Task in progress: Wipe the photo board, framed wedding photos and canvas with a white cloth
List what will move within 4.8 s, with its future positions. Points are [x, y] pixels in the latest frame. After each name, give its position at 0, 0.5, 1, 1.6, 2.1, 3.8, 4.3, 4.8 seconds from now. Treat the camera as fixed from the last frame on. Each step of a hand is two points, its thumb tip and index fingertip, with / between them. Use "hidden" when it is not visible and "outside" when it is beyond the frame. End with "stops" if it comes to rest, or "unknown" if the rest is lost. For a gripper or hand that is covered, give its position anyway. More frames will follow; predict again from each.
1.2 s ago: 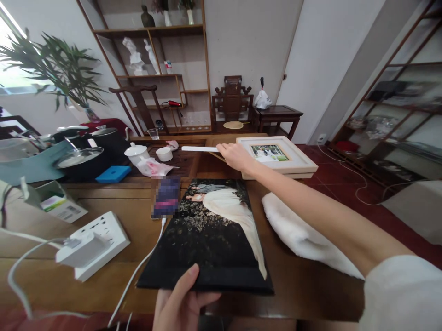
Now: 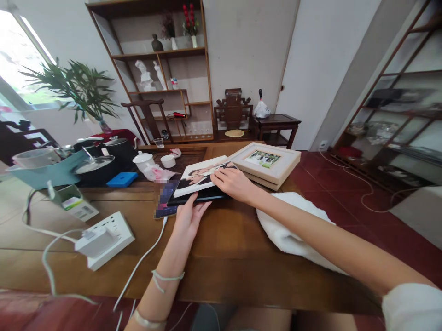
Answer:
black glossy wedding photo board: [195, 197] [195, 199] [195, 201] [205, 196] [216, 186] [209, 187] stops
small white wedding canvas: [204, 176] [204, 179] [200, 183] [206, 179] [214, 169] stops
wood-framed green garden wedding photo: [263, 159] [263, 159] [262, 159] [265, 162] [265, 161] [273, 133] [228, 193] [235, 206]
wood-framed golden-toned wedding photo: [264, 182] [264, 182] [253, 177] [261, 182] [265, 181] [263, 164] stops
white fluffy cloth: [297, 230] [297, 230] [297, 230] [297, 230] [297, 230] [297, 230] [297, 230] [308, 206]
left hand: [199, 194]/[196, 189] [199, 191]/[197, 189] [194, 195]/[192, 193] [199, 190]/[198, 189] [208, 176]/[208, 176] [246, 145]/[241, 149] [189, 197]/[184, 189] unknown
right hand: [217, 181]/[211, 180] [213, 196]/[206, 194] [255, 178]/[252, 164] [279, 183]/[268, 171] [283, 179]/[289, 154] [310, 136]/[309, 139] [331, 218]/[320, 201] [319, 221]/[308, 215]

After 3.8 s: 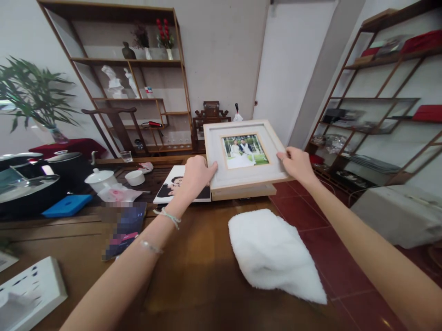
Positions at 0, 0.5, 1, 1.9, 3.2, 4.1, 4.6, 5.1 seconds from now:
wood-framed green garden wedding photo: [244, 151] [193, 227] [203, 240] [218, 259] stops
white fluffy cloth: [271, 251] [271, 251] [280, 229] [257, 235] [271, 203] [249, 233] [249, 234] [249, 269]
left hand: [216, 165]/[212, 168] [140, 239]/[138, 225] unknown
right hand: [277, 154]/[278, 156] [298, 252]/[287, 233] [291, 247]/[279, 240] [271, 267]/[248, 259] [277, 231]/[265, 221] [257, 265]/[232, 255] [252, 266]/[229, 249] [254, 318]/[222, 300]

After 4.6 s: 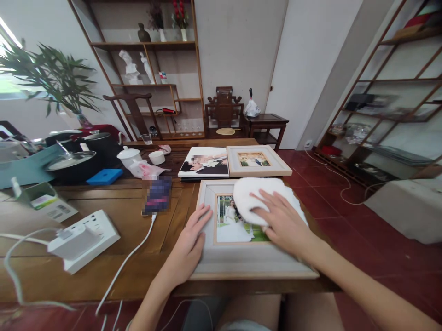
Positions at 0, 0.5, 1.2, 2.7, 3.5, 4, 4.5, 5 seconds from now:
white fluffy cloth: [266, 200] [266, 225] [255, 206] [299, 158] [280, 237] [261, 183] [266, 227] [260, 194]
right hand: [269, 224]/[248, 211] [272, 257]/[243, 245] [276, 222]/[249, 218] [314, 176]/[301, 174] [277, 277]/[259, 269] [258, 200]/[244, 196] [263, 260]/[249, 252] [253, 215]/[238, 208]

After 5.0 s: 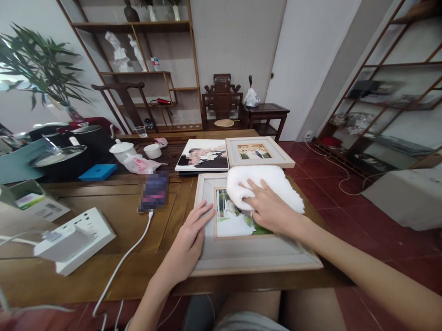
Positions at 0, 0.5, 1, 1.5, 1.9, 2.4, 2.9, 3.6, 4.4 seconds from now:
white fluffy cloth: [262, 188] [273, 236] [261, 188] [271, 239] [245, 192] [257, 246] [306, 198] [246, 176] [290, 223]
left hand: [204, 226]/[220, 211] [205, 226]/[219, 212] [204, 226]/[217, 209] [204, 226]/[218, 209] [205, 223]/[211, 202] [209, 214]/[216, 204] [209, 220]/[213, 202] [214, 223]/[219, 206] [213, 223]/[215, 204]
right hand: [255, 211]/[239, 203] [262, 280]/[248, 268] [255, 211]/[236, 204] [272, 285]/[245, 273] [237, 216]/[220, 207] [239, 307]/[236, 297] [320, 208]/[312, 219] [248, 195]/[231, 196] [298, 259]/[270, 253]

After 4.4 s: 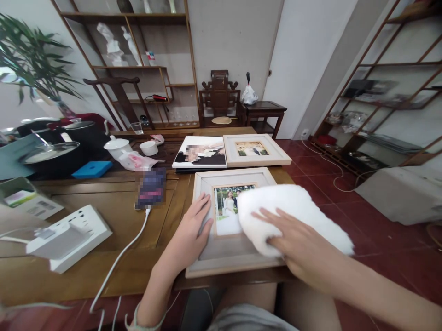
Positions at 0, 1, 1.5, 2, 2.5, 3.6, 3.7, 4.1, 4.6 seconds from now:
white fluffy cloth: [287, 217] [270, 192] [275, 204] [268, 200] [263, 194] [265, 235] [269, 243] [248, 212] [259, 232]
right hand: [293, 251]/[267, 247] [265, 218]/[249, 208] [267, 230]/[252, 225] [264, 225]/[245, 217] [256, 220]/[241, 215] [259, 273]/[238, 266] [269, 286]/[244, 280] [237, 248]/[221, 235] [250, 277]/[239, 270]

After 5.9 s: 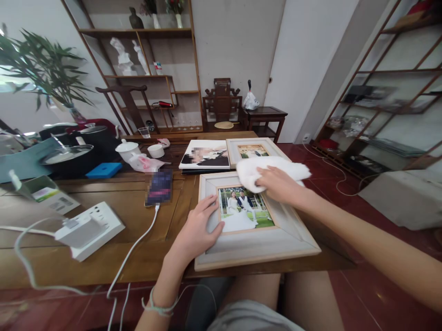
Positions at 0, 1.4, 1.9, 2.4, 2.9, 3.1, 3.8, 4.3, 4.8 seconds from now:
white fluffy cloth: [269, 172] [268, 172] [298, 235] [263, 173] [271, 241] [262, 216] [261, 209] [265, 199] [252, 198]
left hand: [222, 223]/[222, 206] [219, 216]/[220, 202] [217, 214]/[220, 199] stops
right hand: [271, 184]/[260, 189] [263, 187]/[253, 184] [292, 269]/[270, 266] [256, 189]/[245, 185] [279, 281]/[254, 277] [261, 246]/[241, 238] [261, 237]/[246, 236] [259, 225]/[239, 214] [251, 223]/[235, 221]

